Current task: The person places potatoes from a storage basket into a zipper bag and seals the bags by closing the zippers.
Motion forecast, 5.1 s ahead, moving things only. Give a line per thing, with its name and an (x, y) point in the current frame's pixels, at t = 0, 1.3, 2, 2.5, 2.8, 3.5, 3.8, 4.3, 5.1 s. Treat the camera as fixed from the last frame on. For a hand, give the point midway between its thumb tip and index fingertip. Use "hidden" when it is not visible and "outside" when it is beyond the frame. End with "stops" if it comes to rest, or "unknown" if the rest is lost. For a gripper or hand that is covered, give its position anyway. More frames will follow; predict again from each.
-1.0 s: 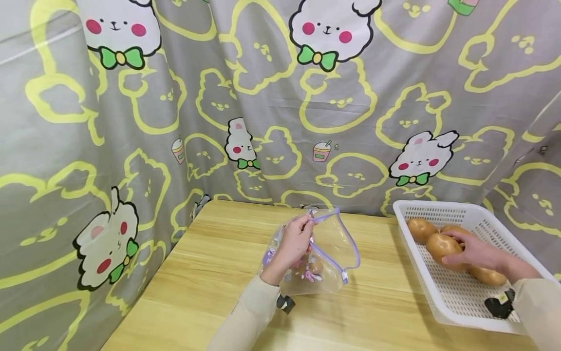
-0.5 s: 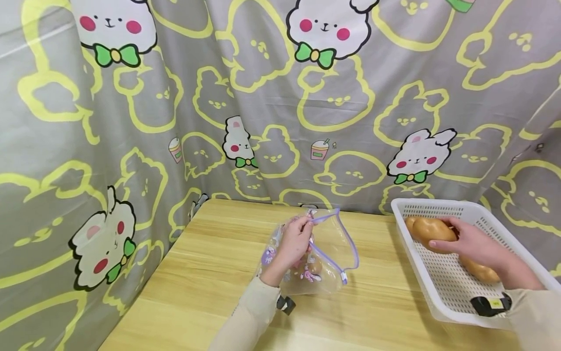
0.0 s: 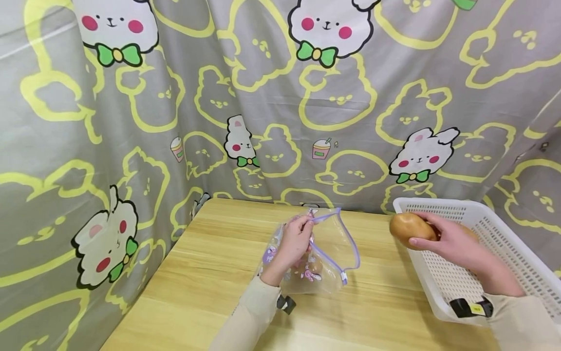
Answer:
brown oval potato: (413, 230) (348, 244) (337, 247) (335, 254) (332, 256) (331, 258) (330, 259) (318, 262) (318, 262)
right hand: (412, 229) (347, 245) (335, 251) (336, 254) (336, 254) (335, 256) (339, 256) (370, 248) (459, 259)

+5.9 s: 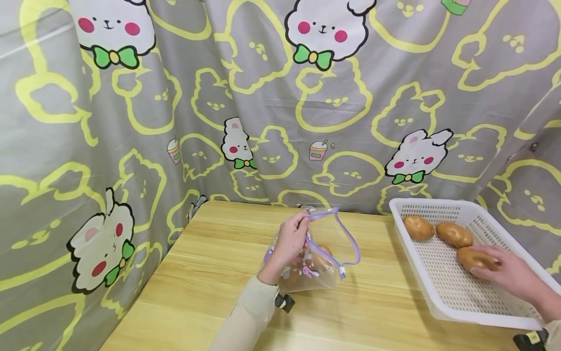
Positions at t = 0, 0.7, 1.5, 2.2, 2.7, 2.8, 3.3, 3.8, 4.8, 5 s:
long brown potato: (479, 261) (477, 263) (476, 270) (472, 277) (473, 280) (473, 279) (489, 271) (478, 255) (418, 240) (405, 238)
right hand: (474, 262) (479, 262) (479, 272) (475, 270) (472, 278) (474, 276) (491, 269) (481, 255) (418, 239) (405, 236)

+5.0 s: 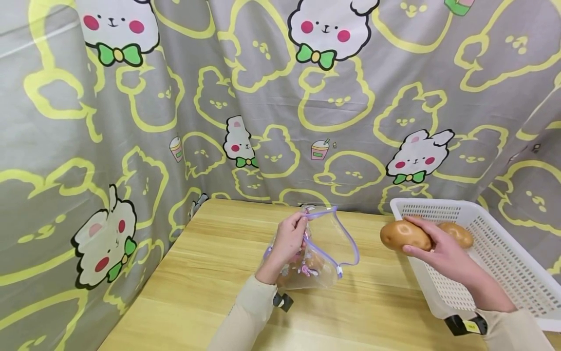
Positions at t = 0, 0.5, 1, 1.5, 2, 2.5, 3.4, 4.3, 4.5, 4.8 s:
long brown potato: (406, 237) (379, 233) (365, 229) (354, 230) (348, 232) (339, 236) (331, 240) (326, 242) (326, 243) (324, 246)
right hand: (406, 235) (382, 232) (367, 227) (356, 229) (347, 231) (337, 234) (331, 237) (326, 241) stops

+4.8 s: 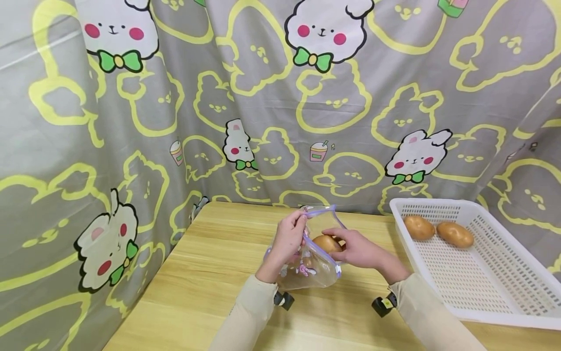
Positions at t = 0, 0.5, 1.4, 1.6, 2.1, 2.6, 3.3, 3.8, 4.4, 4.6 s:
long brown potato: (323, 247) (321, 260) stops
right hand: (326, 246) (327, 247) (388, 217) (403, 214) (419, 218) (419, 222) (418, 225) (416, 226) (417, 230) (420, 232)

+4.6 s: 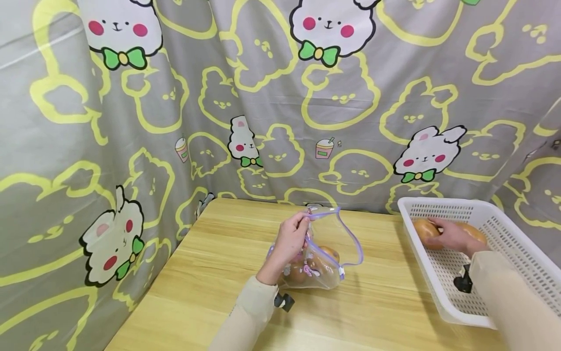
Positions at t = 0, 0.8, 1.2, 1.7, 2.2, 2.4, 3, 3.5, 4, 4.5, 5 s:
plump brown potato: (429, 233) (439, 241) (444, 233) (443, 227) (427, 226) (418, 226) (388, 234) (368, 237) (349, 241) (337, 243) (333, 242)
right hand: (429, 232) (440, 241) (444, 235) (440, 227) (424, 226) (414, 224) (385, 231) (366, 236) (348, 240) (336, 244) (333, 242)

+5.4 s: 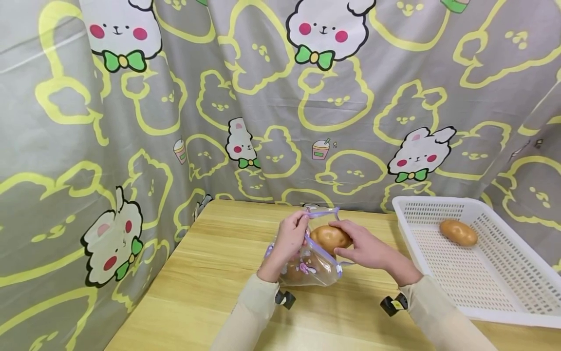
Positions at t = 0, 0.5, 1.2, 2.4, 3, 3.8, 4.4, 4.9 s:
plump brown potato: (330, 239) (329, 236) (324, 237) (308, 242) stops
right hand: (332, 239) (331, 236) (330, 236) (346, 233) (400, 209) (443, 215) (458, 224) (463, 228)

